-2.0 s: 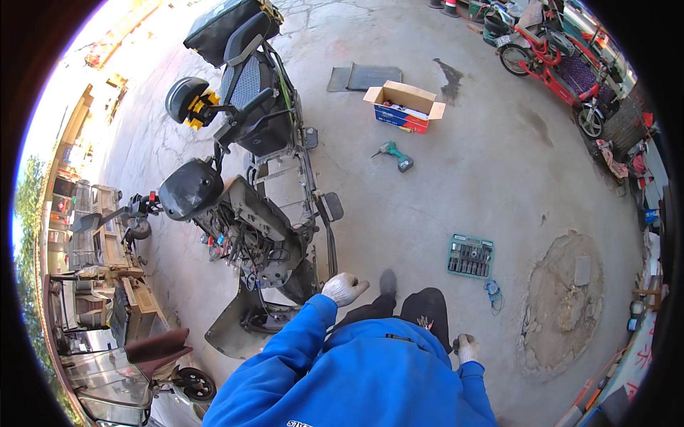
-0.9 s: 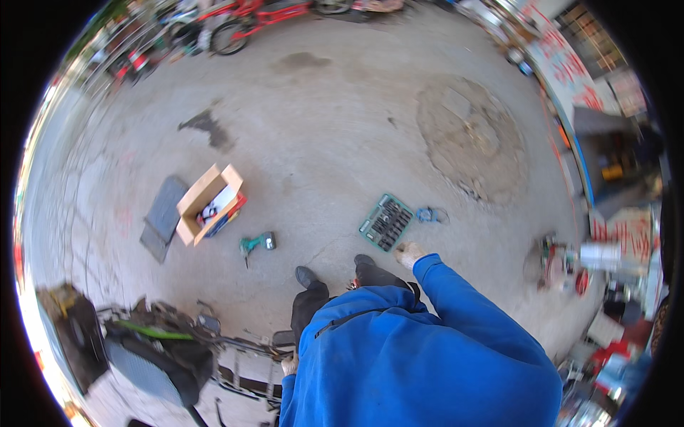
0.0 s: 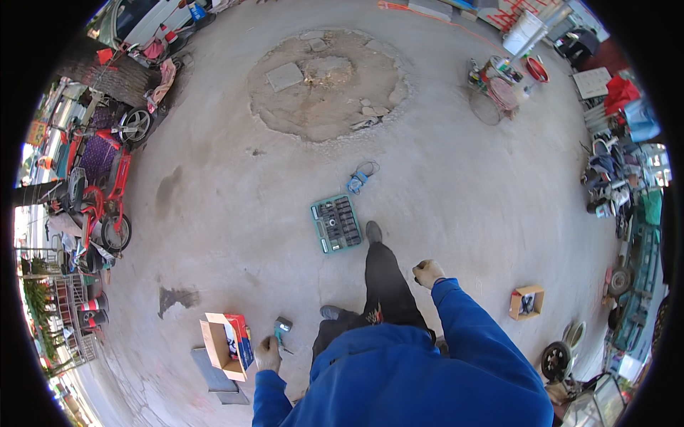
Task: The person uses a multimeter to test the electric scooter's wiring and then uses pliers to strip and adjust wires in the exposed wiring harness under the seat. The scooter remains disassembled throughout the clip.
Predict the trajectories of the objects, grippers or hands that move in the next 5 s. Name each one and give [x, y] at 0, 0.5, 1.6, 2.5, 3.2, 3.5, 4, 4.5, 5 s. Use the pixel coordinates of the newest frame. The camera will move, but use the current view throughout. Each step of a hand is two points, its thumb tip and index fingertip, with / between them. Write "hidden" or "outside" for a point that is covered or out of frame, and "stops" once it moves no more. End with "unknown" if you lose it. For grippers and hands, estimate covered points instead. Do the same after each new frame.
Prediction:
blue digital multimeter with test leads: [357, 183] [357, 183] [446, 285] [595, 333] [575, 394] [554, 424] outside outside outside
left hand: [275, 339]/[278, 343] [377, 345]/[383, 352] [477, 288]/[469, 295] [599, 329]/[592, 333] [581, 390]/[574, 392] [557, 422]/[554, 422] outside outside outside
right hand: [414, 268]/[416, 273] [375, 194]/[373, 187] [458, 269]/[433, 280] [578, 353]/[576, 343] [558, 392]/[556, 387] outside outside outside outside

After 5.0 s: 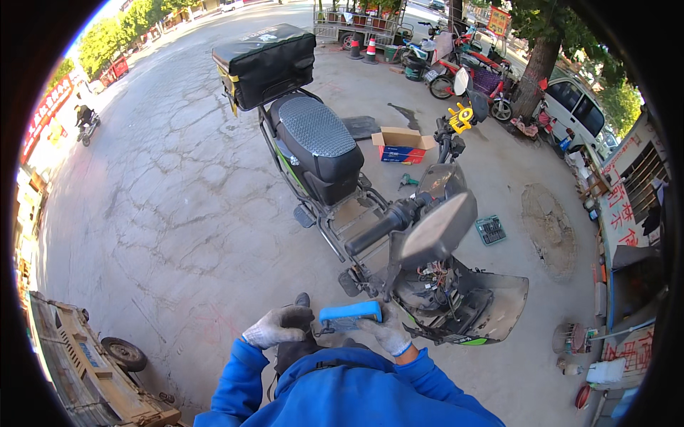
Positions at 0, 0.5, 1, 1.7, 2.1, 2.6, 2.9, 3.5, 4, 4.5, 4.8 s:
blue digital multimeter with test leads: [351, 315] [369, 332] [362, 351] [379, 346] [390, 344] [425, 315] [427, 308] [457, 271] [482, 276] [492, 308] [480, 323]
left hand: [304, 328]/[310, 309] [380, 223]/[379, 233] [403, 243]/[406, 242] [358, 301]/[358, 301] [386, 351]/[392, 348] [430, 323]/[431, 317] [429, 323]/[432, 312] [459, 275]/[462, 272] [471, 254]/[487, 266] [482, 326]/[480, 301] [476, 340]/[472, 312]
right hand: [362, 320]/[365, 307] [388, 330]/[388, 326] [383, 355]/[384, 353] [396, 346]/[401, 341] [405, 339]/[409, 327] [400, 397]/[400, 395] [391, 424]/[393, 423] outside [540, 402]/[534, 383] [490, 336]/[494, 327] [478, 349]/[482, 338]

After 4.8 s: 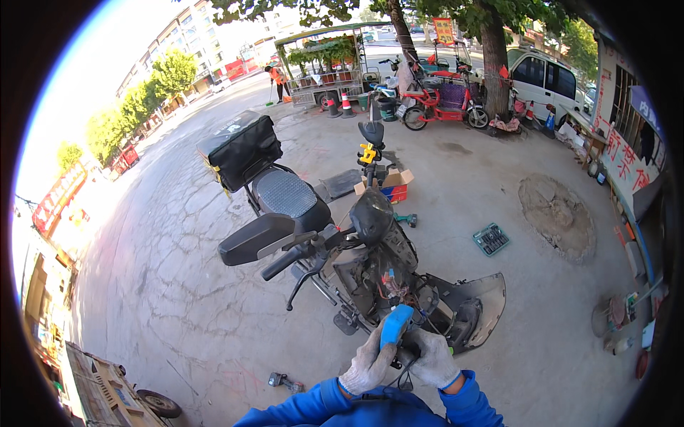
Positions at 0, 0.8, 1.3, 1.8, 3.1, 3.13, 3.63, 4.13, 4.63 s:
blue digital multimeter with test leads: [397, 326] [342, 340] [337, 334] [340, 340] [341, 357] [341, 356] [377, 311] [362, 237] [344, 225]
left hand: [392, 343]/[390, 317] [325, 354]/[357, 334] [311, 345]/[357, 332] [310, 341]/[363, 339] [343, 378]/[353, 361] [343, 377]/[354, 360] [349, 334]/[363, 324] [341, 330]/[349, 333] [330, 326]/[338, 327]
right hand: [399, 352]/[403, 341] [340, 363]/[356, 361] [338, 359]/[352, 355] [340, 374]/[357, 363] [338, 397]/[345, 381] [338, 396]/[345, 380] [379, 337]/[372, 327] [372, 258]/[375, 258] [367, 228]/[358, 234]

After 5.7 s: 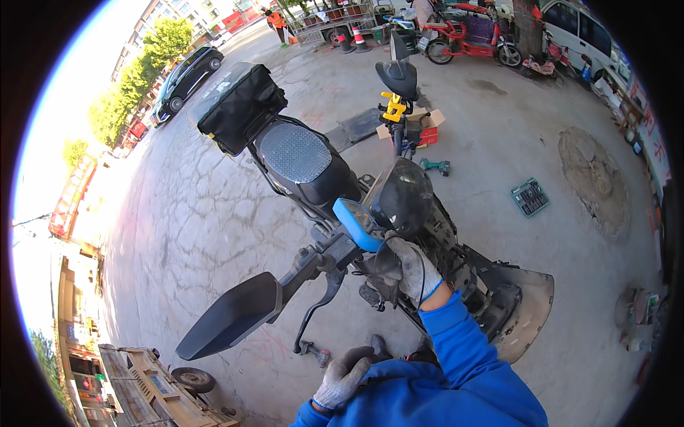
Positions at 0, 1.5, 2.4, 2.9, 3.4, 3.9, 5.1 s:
blue digital multimeter with test leads: [359, 225] [370, 211] [384, 187] [407, 265] [457, 213] [377, 276] [354, 330]
left hand: [366, 361]/[371, 351] [358, 359]/[366, 349] [356, 352]/[364, 340] [389, 343]/[394, 321] [374, 358]/[383, 342] [379, 316]/[383, 282] [342, 376]/[356, 330]
right hand: [390, 237]/[377, 246] [404, 220]/[389, 231] [424, 205]/[406, 218] [434, 282]/[423, 285] [483, 257]/[463, 259] [400, 322]/[402, 296] [358, 380]/[367, 357]

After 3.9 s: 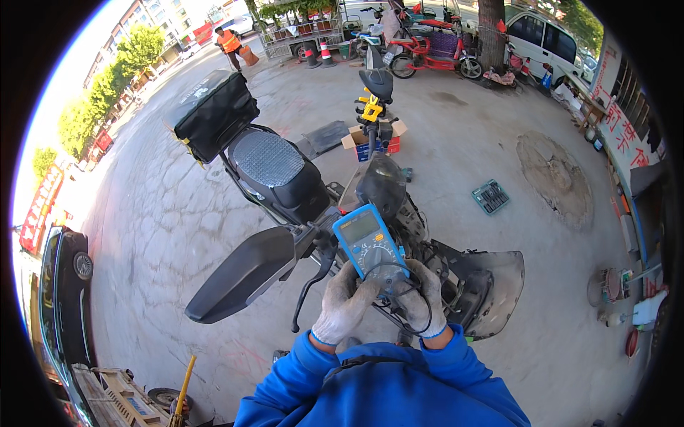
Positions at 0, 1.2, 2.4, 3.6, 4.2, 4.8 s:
blue digital multimeter with test leads: [370, 248] [357, 296] [359, 305] [388, 282] [392, 279] [387, 277]
left hand: [377, 283]/[375, 255] [348, 347]/[356, 298] [319, 291]/[371, 280] [355, 271]/[400, 262] [369, 284]/[395, 266] [368, 286]/[388, 264]
right hand: [396, 288]/[393, 267] [367, 345]/[372, 323] [370, 349]/[368, 317] [435, 314]/[442, 303] [407, 310]/[411, 298] [401, 308]/[409, 296]

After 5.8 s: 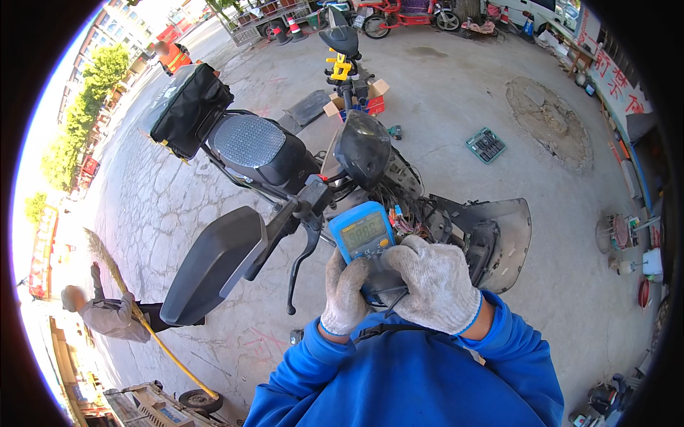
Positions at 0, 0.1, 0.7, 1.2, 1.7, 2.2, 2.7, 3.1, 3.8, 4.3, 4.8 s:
blue digital multimeter with test leads: [366, 243] [366, 241] [378, 247] [343, 249] [353, 245] [354, 251] [350, 249] [356, 254] [358, 309] [398, 308] [391, 255]
left hand: [360, 258]/[369, 230] [357, 253]/[370, 228] [362, 252]/[381, 233] [297, 251]/[360, 221] [324, 275]/[361, 229] [324, 284]/[373, 229] [300, 266]/[369, 223] [304, 257]/[366, 227] [336, 306]/[371, 305] [378, 323]/[395, 314] [390, 292]/[392, 261]
right hand: [390, 288]/[388, 260] [392, 286]/[389, 257] [396, 289]/[387, 281] [399, 282]/[398, 265] [372, 284]/[391, 265] [379, 287]/[392, 267] [395, 317]/[412, 287] [408, 299]/[410, 280] [373, 335]/[374, 329] [405, 334]/[404, 330] [527, 292]/[529, 278]

